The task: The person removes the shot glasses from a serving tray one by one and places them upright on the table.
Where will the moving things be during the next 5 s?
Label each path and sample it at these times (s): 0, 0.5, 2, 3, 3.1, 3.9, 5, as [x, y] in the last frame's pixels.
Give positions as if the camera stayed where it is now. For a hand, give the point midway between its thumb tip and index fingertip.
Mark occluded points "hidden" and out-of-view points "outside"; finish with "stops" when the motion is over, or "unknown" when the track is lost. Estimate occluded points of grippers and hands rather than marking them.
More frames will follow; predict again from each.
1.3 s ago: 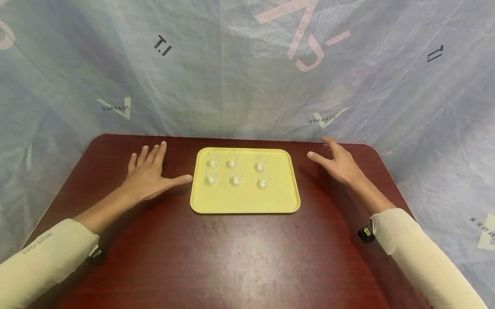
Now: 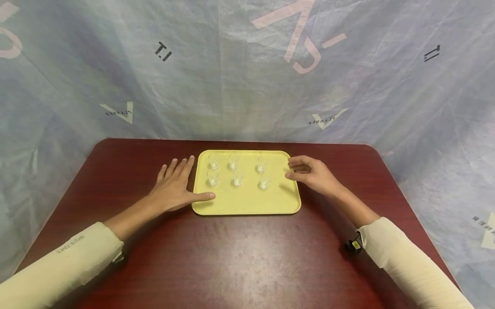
clear shot glass: [264, 183] [264, 183] [266, 180] [274, 177] [276, 176] [291, 164] [312, 154]
right hand: [288, 168] [281, 176] [264, 183] [272, 177] [274, 176] [290, 161] [312, 150]

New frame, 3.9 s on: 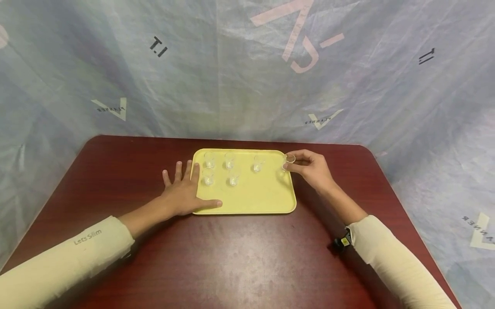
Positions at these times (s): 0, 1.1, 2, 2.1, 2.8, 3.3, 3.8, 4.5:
clear shot glass: [287, 164] [308, 154] [319, 150] stops
right hand: [286, 160] [308, 150] [320, 147] [321, 147] [318, 146] [317, 145] [317, 146] [324, 151]

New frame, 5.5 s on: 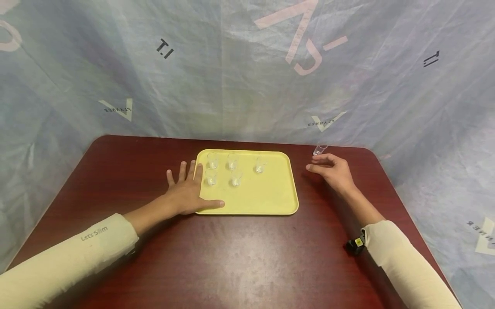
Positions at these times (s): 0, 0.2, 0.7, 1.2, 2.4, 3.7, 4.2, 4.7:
right hand: [312, 162] [307, 162] [294, 161] [282, 163] [251, 180] [237, 178] stops

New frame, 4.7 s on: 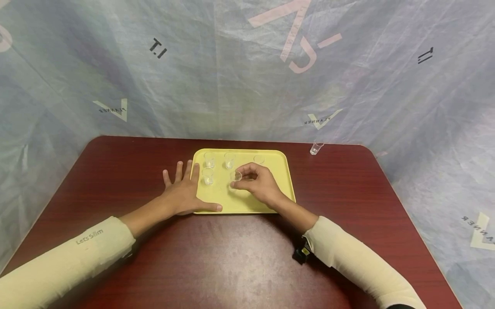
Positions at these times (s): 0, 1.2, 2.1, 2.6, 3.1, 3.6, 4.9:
clear shot glass: [235, 180] [259, 176] [282, 163] [290, 156] [294, 152] [295, 152] [294, 148]
right hand: [234, 180] [259, 174] [282, 161] [290, 154] [295, 149] [297, 148] [295, 143]

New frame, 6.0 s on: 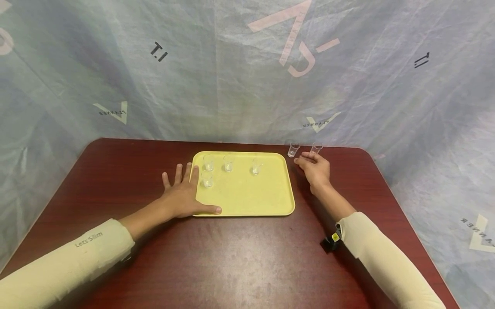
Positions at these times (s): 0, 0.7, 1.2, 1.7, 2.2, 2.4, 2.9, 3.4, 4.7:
right hand: [299, 157] [287, 164] [277, 171] [264, 178] [251, 181] [246, 182] [237, 183] [229, 183] [214, 178]

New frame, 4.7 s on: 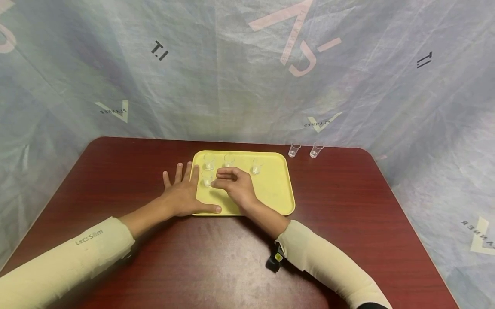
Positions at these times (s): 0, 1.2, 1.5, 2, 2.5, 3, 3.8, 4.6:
clear shot glass: [208, 179] [208, 178] [208, 178] [213, 181] [224, 182] [238, 181] [258, 182] [274, 178]
right hand: [214, 177] [207, 176] [207, 175] [213, 177] [224, 178] [238, 177] [259, 177] [275, 174]

